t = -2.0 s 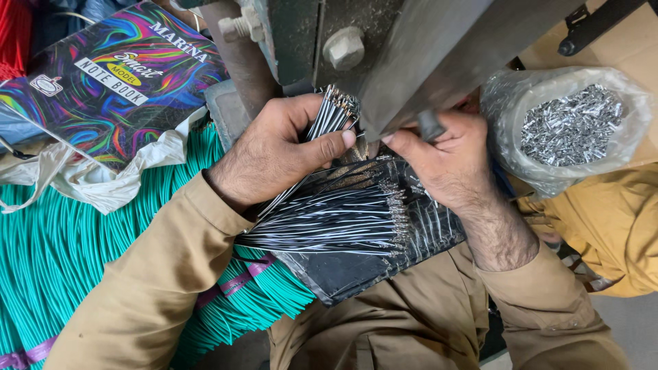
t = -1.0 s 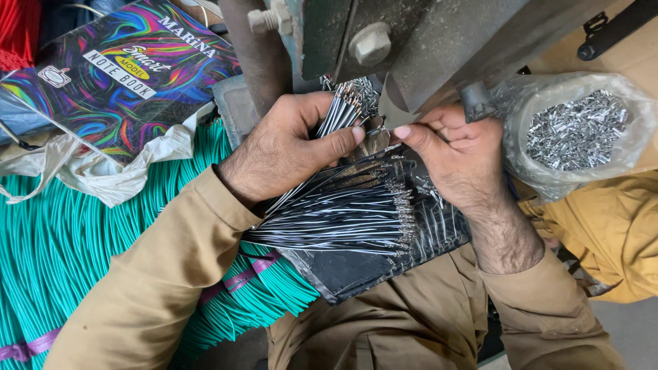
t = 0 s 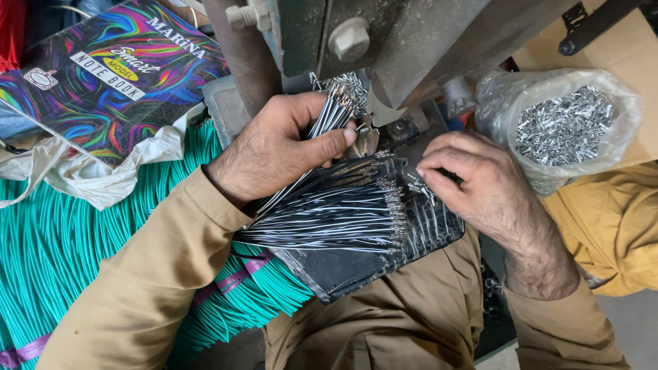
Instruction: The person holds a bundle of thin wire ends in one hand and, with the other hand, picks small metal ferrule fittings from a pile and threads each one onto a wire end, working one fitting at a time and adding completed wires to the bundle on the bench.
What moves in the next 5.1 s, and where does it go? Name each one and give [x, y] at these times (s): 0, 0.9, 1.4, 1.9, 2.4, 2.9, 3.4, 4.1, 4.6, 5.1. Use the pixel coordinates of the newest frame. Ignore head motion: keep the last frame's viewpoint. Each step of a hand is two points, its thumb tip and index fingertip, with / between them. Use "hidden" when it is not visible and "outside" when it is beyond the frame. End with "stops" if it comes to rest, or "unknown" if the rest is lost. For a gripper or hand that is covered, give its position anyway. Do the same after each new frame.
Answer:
small metal ferrule: [419, 173] [374, 129] [372, 129] hidden hidden hidden hidden hidden hidden hidden
small metal ferrule: hidden hidden hidden hidden [408, 128] [375, 130] hidden hidden hidden hidden
small metal ferrule: hidden hidden hidden hidden hidden hidden hidden [397, 131] [376, 132] [391, 153]
right hand: [425, 173]/[425, 164] [385, 130]/[385, 120] [417, 164]/[412, 152] [425, 161]/[427, 152] [422, 130]/[419, 124] [386, 129]/[388, 125] [423, 163]/[421, 155] [414, 138]/[414, 128] [388, 131]/[393, 131] [408, 158]/[404, 146]

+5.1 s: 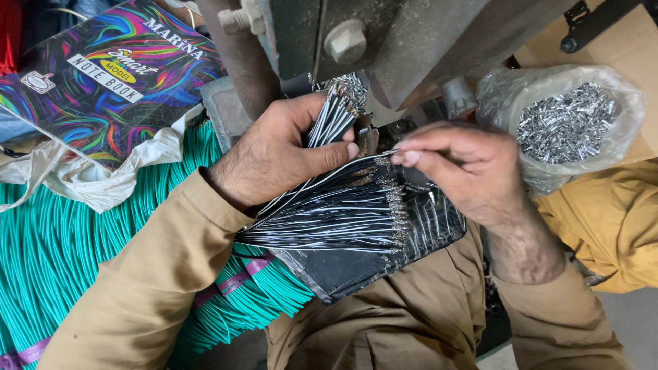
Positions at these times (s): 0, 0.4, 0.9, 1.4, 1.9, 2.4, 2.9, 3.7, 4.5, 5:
small metal ferrule: hidden [410, 176] [382, 128] [373, 130] [388, 150] hidden hidden hidden hidden hidden
small metal ferrule: hidden hidden hidden hidden hidden hidden hidden [422, 168] [384, 129] [377, 129]
left hand: [357, 151]/[353, 137] [355, 145]/[348, 143] [354, 138]/[352, 134] [350, 139]/[347, 130] [359, 155]/[363, 139] [350, 137]/[349, 133] [351, 136]/[345, 135] [356, 146]/[353, 143] [349, 138]/[355, 130] [351, 139]/[351, 134]
right hand: [408, 158]/[404, 145] [420, 177]/[420, 168] [397, 128]/[396, 122] [384, 130]/[383, 120] [414, 173]/[410, 165] [397, 127]/[395, 116] [384, 130]/[387, 125] [431, 172]/[434, 163] [395, 126]/[390, 115] [388, 131]/[386, 120]

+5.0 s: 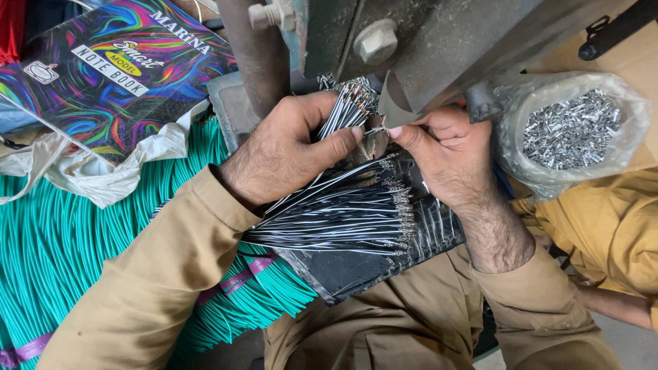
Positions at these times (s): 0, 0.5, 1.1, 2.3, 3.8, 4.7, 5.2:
small metal ferrule: [382, 129] [393, 148] hidden hidden hidden hidden hidden
small metal ferrule: hidden hidden [433, 150] [382, 128] hidden hidden hidden
small metal ferrule: hidden hidden hidden hidden hidden [433, 165] [385, 129]
left hand: [358, 139]/[358, 134] [367, 155]/[363, 140] [366, 150]/[366, 137] [356, 139]/[352, 136] [359, 138]/[357, 143] [363, 141]/[359, 138] [356, 139]/[360, 131]
right hand: [393, 132]/[392, 121] [411, 149]/[408, 138] [442, 154]/[437, 139] [394, 132]/[394, 122] [395, 131]/[397, 114] [432, 172]/[443, 167] [400, 131]/[397, 121]

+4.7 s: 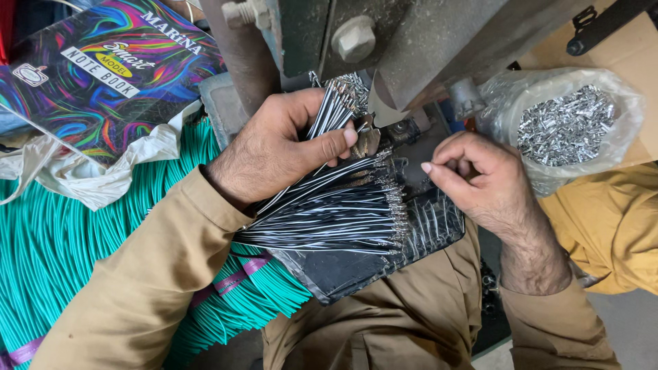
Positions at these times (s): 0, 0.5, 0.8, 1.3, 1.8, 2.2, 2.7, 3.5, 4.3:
small metal ferrule: [429, 163] [379, 128] hidden hidden hidden hidden hidden hidden hidden
small metal ferrule: hidden hidden hidden [422, 181] [413, 129] [382, 129] hidden hidden hidden
small metal ferrule: hidden hidden hidden hidden hidden hidden hidden [448, 189] [375, 128]
left hand: [356, 140]/[352, 137] [350, 138]/[354, 130] [353, 138]/[351, 134] [355, 137]/[356, 139] [357, 140]/[355, 136] [353, 143]/[359, 128] [347, 139]/[351, 130] [354, 143]/[350, 134] [354, 138]/[360, 125]
right hand: [427, 170]/[438, 165] [394, 130]/[391, 120] [385, 132]/[389, 119] [434, 187]/[431, 173] [425, 132]/[422, 125] [397, 127]/[394, 116] [385, 131]/[391, 119] [448, 198]/[456, 184] [387, 127]/[385, 117]

